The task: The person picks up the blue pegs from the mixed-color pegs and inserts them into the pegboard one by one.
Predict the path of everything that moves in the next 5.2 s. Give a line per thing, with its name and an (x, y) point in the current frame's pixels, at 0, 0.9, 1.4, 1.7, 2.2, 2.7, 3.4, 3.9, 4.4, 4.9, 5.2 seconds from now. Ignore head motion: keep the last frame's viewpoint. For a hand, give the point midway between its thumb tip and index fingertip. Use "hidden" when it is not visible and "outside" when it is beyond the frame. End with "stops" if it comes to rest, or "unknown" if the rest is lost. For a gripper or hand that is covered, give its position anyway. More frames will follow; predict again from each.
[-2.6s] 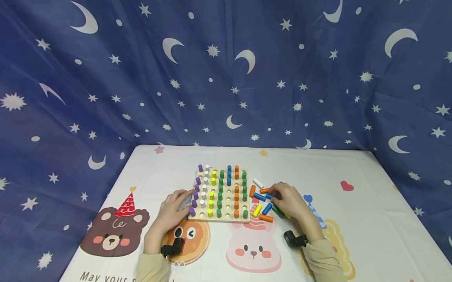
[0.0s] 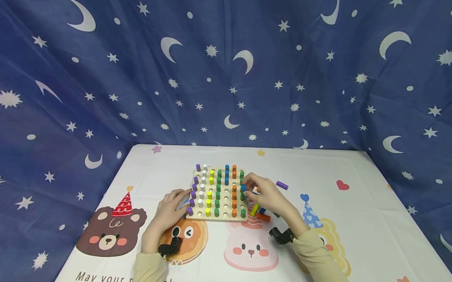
blue wooden peg: (244, 188) (233, 184) (230, 184) (228, 184) stops
right hand: (242, 190) (232, 185) (229, 184) (228, 184) (227, 185) (226, 186) (226, 187) (225, 187) (229, 184) (238, 183) (244, 185)

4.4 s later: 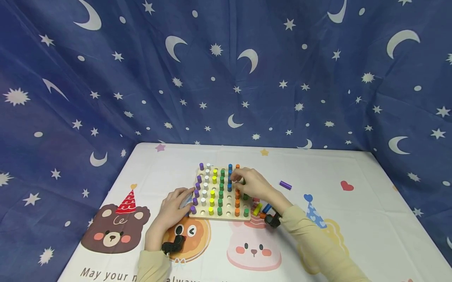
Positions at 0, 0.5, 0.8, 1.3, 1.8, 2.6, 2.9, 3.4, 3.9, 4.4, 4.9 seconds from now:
blue wooden peg: hidden hidden hidden hidden (258, 195) (259, 195) (258, 195) (259, 194) (257, 190) (254, 187) (247, 186)
right hand: (232, 183) (241, 183) (247, 185) (254, 189) (257, 193) (257, 194) (257, 194) (257, 194) (256, 191) (253, 188) (246, 187)

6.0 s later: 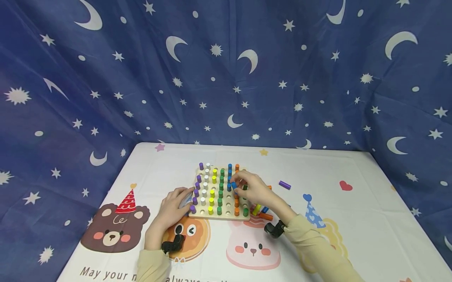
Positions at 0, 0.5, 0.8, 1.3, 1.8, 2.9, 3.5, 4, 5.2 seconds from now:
blue wooden peg: (234, 185) (231, 186) (231, 187) (230, 190) (230, 193) stops
right hand: (232, 186) (230, 188) (229, 189) (228, 190) (228, 192) (227, 192) (228, 192) (233, 191) (265, 195)

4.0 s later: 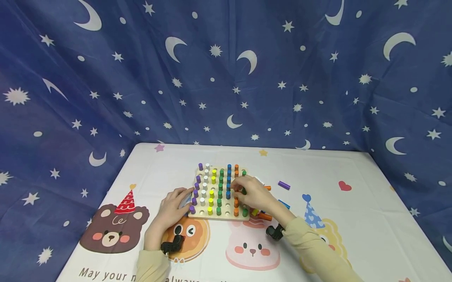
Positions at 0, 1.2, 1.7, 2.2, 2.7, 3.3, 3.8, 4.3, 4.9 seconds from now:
blue wooden peg: (284, 204) (284, 204) (284, 204) (284, 204) (284, 204) (281, 202) (281, 202) (278, 200) (274, 198)
right hand: (232, 192) (264, 195) (275, 197) (280, 200) (280, 201) (278, 202) (278, 202) (275, 200) (272, 199)

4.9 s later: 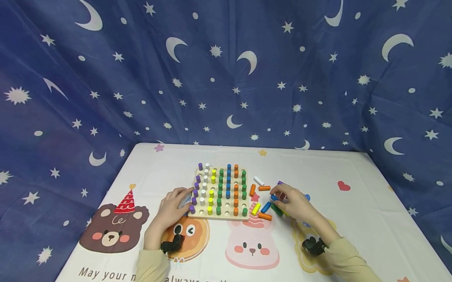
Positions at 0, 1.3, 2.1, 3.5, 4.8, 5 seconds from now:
blue wooden peg: (273, 197) (256, 194) (243, 192) (230, 198) (228, 201) (228, 201)
right hand: (271, 199) (253, 196) (241, 194) (228, 199) stops

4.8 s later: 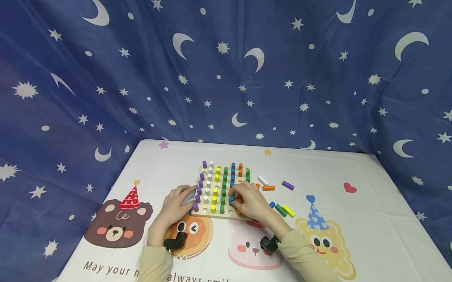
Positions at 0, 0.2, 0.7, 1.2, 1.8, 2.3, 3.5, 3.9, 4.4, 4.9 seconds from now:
right hand: (230, 200) (230, 200) (230, 200) (236, 196) (252, 197) (262, 202) (267, 209) (267, 210) (266, 208) (267, 205)

